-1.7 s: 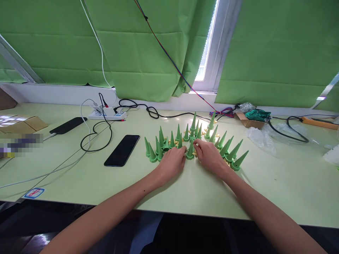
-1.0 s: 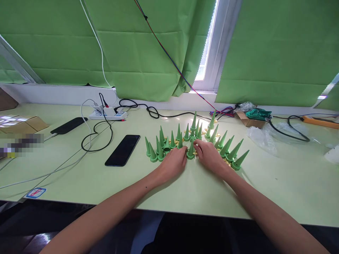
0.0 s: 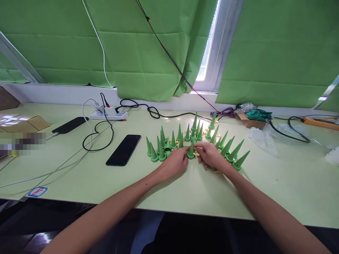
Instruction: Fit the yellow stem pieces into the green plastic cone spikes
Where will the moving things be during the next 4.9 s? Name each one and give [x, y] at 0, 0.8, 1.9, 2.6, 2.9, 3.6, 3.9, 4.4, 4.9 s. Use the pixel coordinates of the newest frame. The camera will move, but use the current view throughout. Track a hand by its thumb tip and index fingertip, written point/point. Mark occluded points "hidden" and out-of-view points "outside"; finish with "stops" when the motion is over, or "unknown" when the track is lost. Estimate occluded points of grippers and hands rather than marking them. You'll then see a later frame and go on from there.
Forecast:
left hand: [185, 157]/[193, 149] [193, 157]/[193, 153] [189, 154]/[186, 159] [190, 157]/[188, 159] [191, 156]/[188, 159] [191, 155]/[189, 155] [196, 151]/[188, 143] [193, 144]/[190, 151] [190, 142]/[188, 146]
right hand: [195, 148]/[189, 149] [195, 150]/[189, 149] [196, 153]/[188, 149] [196, 153]/[188, 150] [195, 153]/[192, 154] [197, 140]/[199, 143] [197, 138]/[201, 142] [196, 143]/[199, 147] [196, 142]/[194, 143]

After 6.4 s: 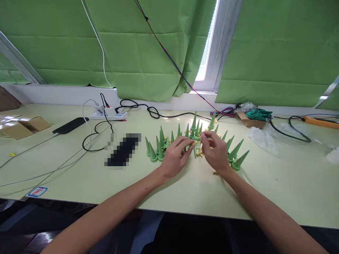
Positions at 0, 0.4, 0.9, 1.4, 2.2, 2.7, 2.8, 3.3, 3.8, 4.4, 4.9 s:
right hand: [202, 136]/[201, 138] [203, 138]/[202, 142] [201, 140]/[201, 144] [199, 140]/[199, 143] [197, 141]/[196, 142] [196, 140]/[198, 145] [196, 140]/[198, 146] [196, 139]/[204, 151] [198, 137]/[200, 151] [195, 141]/[197, 147] [195, 139]/[204, 151]

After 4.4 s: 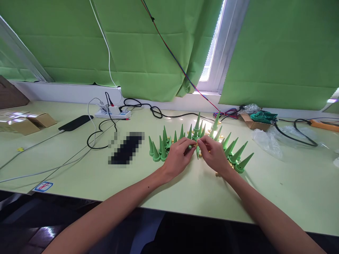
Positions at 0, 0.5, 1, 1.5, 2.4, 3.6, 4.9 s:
right hand: [198, 141]/[200, 148] [198, 140]/[207, 151] [201, 138]/[202, 148] [199, 140]/[205, 151] [199, 139]/[199, 144] [197, 142]/[197, 145] [198, 141]/[202, 150]

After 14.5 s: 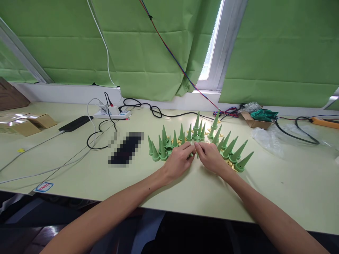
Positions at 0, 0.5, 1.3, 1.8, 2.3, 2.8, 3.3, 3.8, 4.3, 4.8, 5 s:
left hand: [191, 153]/[194, 156] [191, 153]/[195, 156] [192, 153]/[195, 156] [192, 148]/[195, 149] [192, 149]/[196, 150] stops
right hand: [195, 144]/[201, 155] [195, 143]/[202, 156] [196, 144]/[203, 155] [198, 138]/[206, 150] [198, 139]/[205, 151] [196, 142]/[201, 152] [196, 143]/[200, 153] stops

